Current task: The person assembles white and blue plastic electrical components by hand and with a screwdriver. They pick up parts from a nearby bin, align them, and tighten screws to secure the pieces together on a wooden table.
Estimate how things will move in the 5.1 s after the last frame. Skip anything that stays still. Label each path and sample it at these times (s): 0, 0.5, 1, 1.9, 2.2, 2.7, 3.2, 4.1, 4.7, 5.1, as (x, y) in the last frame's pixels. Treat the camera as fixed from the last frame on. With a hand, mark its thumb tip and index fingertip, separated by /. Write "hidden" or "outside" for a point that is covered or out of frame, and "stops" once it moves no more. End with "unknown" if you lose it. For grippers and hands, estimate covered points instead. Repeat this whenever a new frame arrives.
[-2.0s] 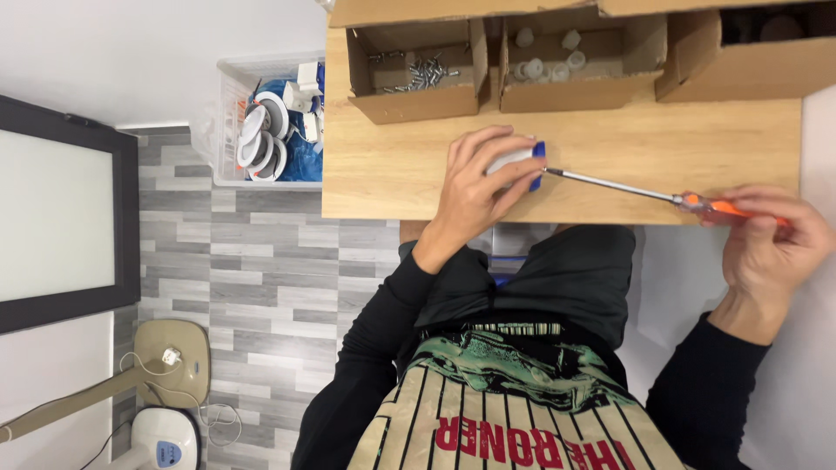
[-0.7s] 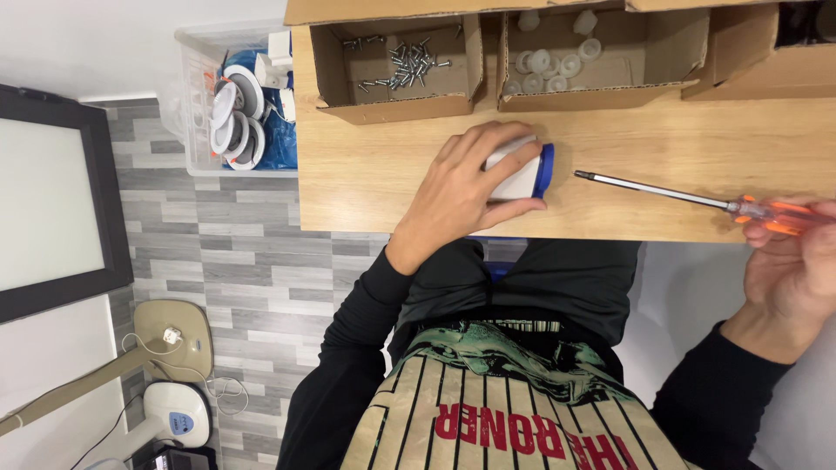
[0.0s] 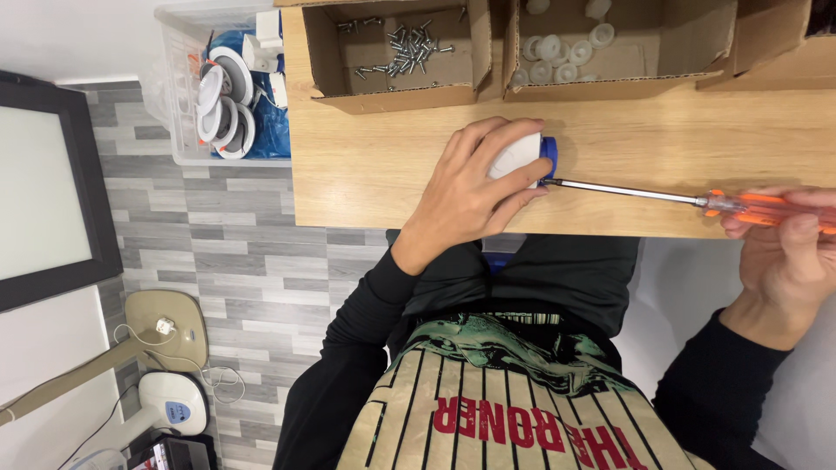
left hand: (544, 185)/(544, 169) (541, 184)/(559, 165) stops
right hand: (803, 218)/(793, 198) (768, 197)/(757, 189) (745, 227)/(766, 205) (773, 200)/(758, 185) (757, 203)/(768, 185) (758, 189)/(758, 179) (777, 208)/(763, 181) (780, 188)/(762, 178) (777, 192)/(752, 184) (742, 218)/(772, 197)

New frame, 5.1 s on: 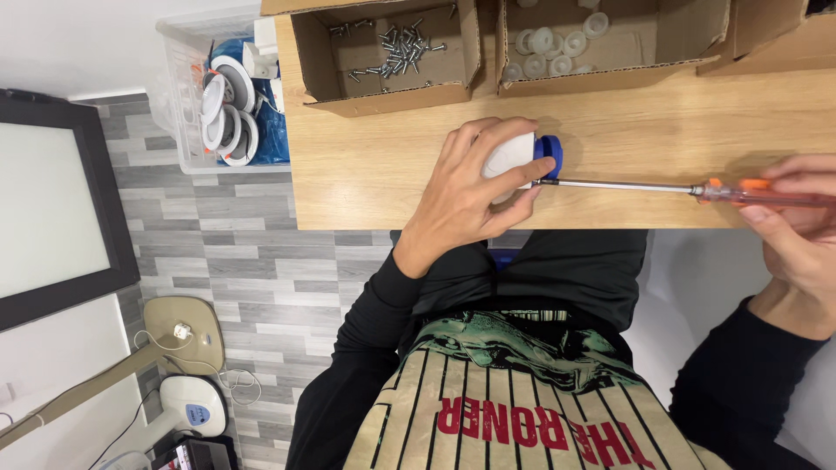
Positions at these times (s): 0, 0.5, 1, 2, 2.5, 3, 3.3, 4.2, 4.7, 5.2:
orange-handled screwdriver: (691, 189) (688, 193) (693, 194) (732, 187) (720, 190) (710, 193) (704, 191) (691, 192) stops
small silver screw: (534, 184) (535, 183) (536, 182) (428, 61) hidden hidden hidden hidden hidden hidden
left hand: (537, 182)/(551, 164) (524, 179)/(546, 164) (530, 176)/(546, 164) (426, 72)/(407, 81) (543, 196)/(520, 122) (550, 195)/(531, 157) (546, 190)/(534, 161) (545, 187)/(556, 156) (540, 182)/(559, 156) (539, 182)/(559, 159)
right hand: (748, 207)/(779, 184) (757, 202)/(778, 181) (769, 205)/(772, 191) (808, 224)/(830, 202) outside/(830, 181) outside/(821, 182) (834, 201)/(815, 179) (795, 186)/(774, 179) (758, 222)/(771, 208) (779, 204)/(773, 187)

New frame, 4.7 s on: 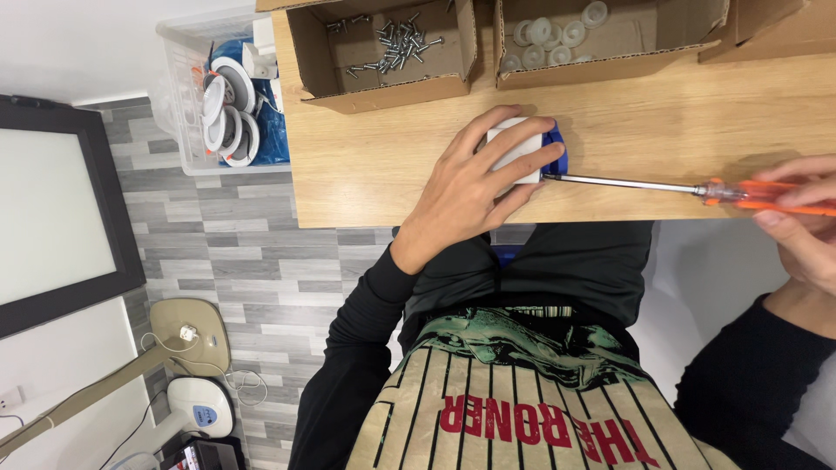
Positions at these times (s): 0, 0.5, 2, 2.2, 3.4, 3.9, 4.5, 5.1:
right hand: (764, 213)/(777, 198) (786, 194)/(779, 177) (780, 174)/(769, 168) (771, 191)/(785, 170) (809, 189)/(770, 176) (764, 204)/(785, 192) (758, 201)/(772, 191) (773, 209)/(777, 196)

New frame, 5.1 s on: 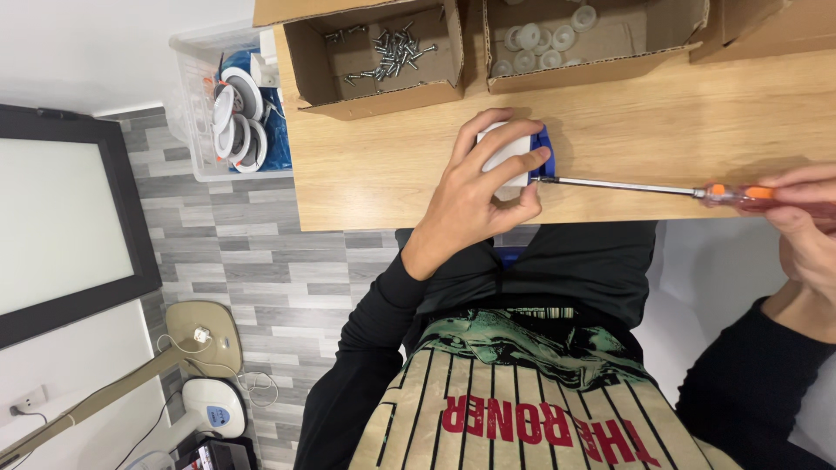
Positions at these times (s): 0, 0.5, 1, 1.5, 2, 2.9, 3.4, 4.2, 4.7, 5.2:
orange-handled screwdriver: (694, 192) (732, 174) (717, 130) (685, 134) (681, 127) (785, 136) (785, 136) (692, 127) (758, 120) outside
white plastic socket housing: (504, 155) (498, 153) (500, 164) (517, 151) (536, 154) (547, 153) stops
blue socket with hinged lid: (543, 154) (533, 148) (538, 160) (547, 148) (559, 153) (738, 185) (823, 88) hidden hidden hidden
black rubber gasket: hidden hidden hidden hidden hidden (683, 173) (765, 119) hidden hidden hidden
small silver screw: (534, 180) (550, 163) hidden hidden hidden hidden hidden hidden hidden hidden
left hand: (527, 175)/(542, 160) (548, 165)/(544, 164) (498, 120)/(460, 105) (559, 184)/(557, 127) (563, 191)/(583, 137) (691, 241)/(749, 172) (745, 168)/(796, 61) unknown
right hand: (777, 206)/(781, 193) (821, 200)/(801, 170) (801, 157)/(804, 154) (740, 149)/(754, 137) (739, 147)/(753, 128) (688, 133)/(701, 121) outside (642, 130)/(654, 108) (714, 132)/(710, 97) outside

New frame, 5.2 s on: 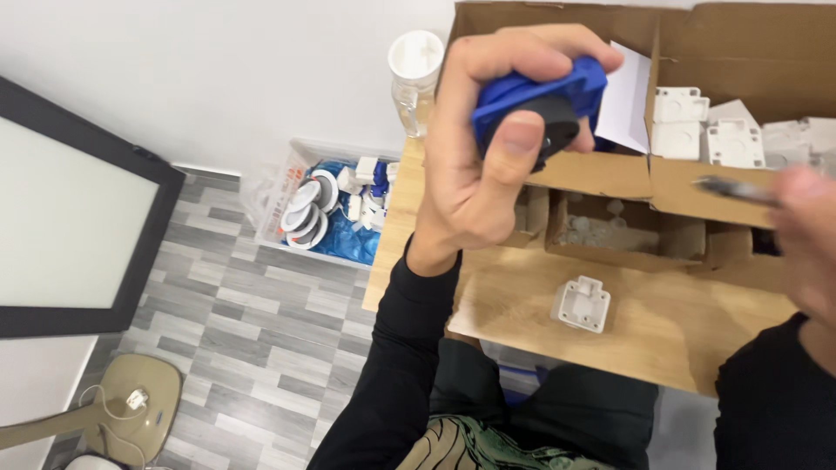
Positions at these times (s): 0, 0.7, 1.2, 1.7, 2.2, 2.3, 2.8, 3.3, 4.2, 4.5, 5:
orange-handled screwdriver: (803, 206) (782, 188) (805, 172) (724, 216) (765, 162) (761, 155) (763, 176) (772, 202) (752, 191) (756, 206) (765, 213)
blue socket with hinged lid: (538, 115) (627, 119) (627, 113) (608, 132) (608, 98) (605, 97) (593, 107) (601, 116) (611, 120) (614, 126) (597, 128)
left hand: (526, 119)/(552, 74) (639, 103)/(652, 89) (627, 52)/(641, 95) (607, 110)/(628, 105) (616, 45)/(616, 81) (610, 43)/(611, 81) (572, 79)/(593, 69) (575, 77)/(610, 79) (597, 73)/(618, 89) (590, 95)/(621, 93) (562, 83)/(604, 87)
right hand: (801, 195)/(811, 211) (723, 170)/(753, 215) (753, 138)/(693, 144) (675, 208)/(642, 182) (741, 117)/(666, 114) (731, 116)/(661, 118) (728, 150)/(671, 138) (735, 172)/(671, 170) (738, 161)/(651, 154) (722, 185)/(663, 183) (733, 216)/(727, 208)

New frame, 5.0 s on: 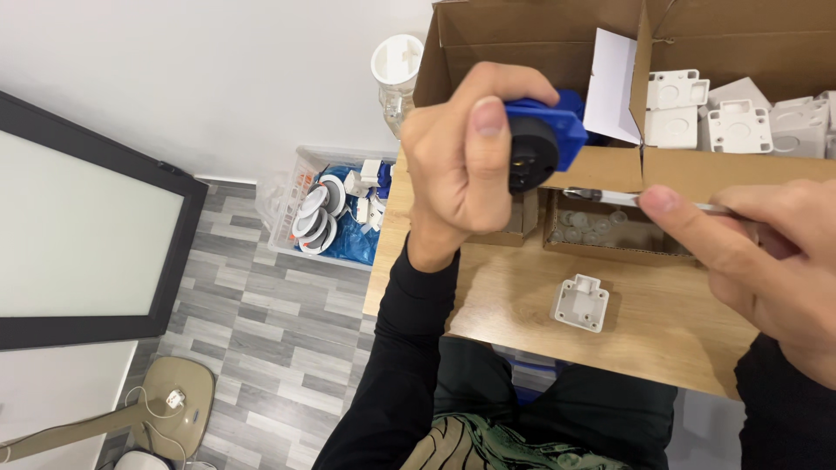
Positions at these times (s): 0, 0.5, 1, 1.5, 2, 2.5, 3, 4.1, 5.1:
orange-handled screwdriver: (745, 213) (731, 203) (726, 201) (760, 197) outside outside (832, 177) (756, 198) outside
blue socket with hinged lid: (536, 144) (565, 143) (557, 142) (570, 133) (533, 68) (547, 78) (545, 108) (676, 131) (652, 150)
left hand: (486, 104)/(547, 98) (524, 98)/(576, 104) (524, 107)/(568, 109) (546, 110)/(582, 80) (470, 62)/(528, 16) (581, 125)/outside (620, 133)/(569, 77) (666, 104)/(748, 27) (632, 97)/(732, 84)
right hand: (715, 216)/(700, 210) (697, 193)/(639, 190) (719, 175)/(619, 182) (723, 168)/(662, 169) (802, 169)/(800, 136) (782, 178)/(777, 138) (776, 177)/(777, 126) (646, 162)/(720, 124) outside/(758, 108)

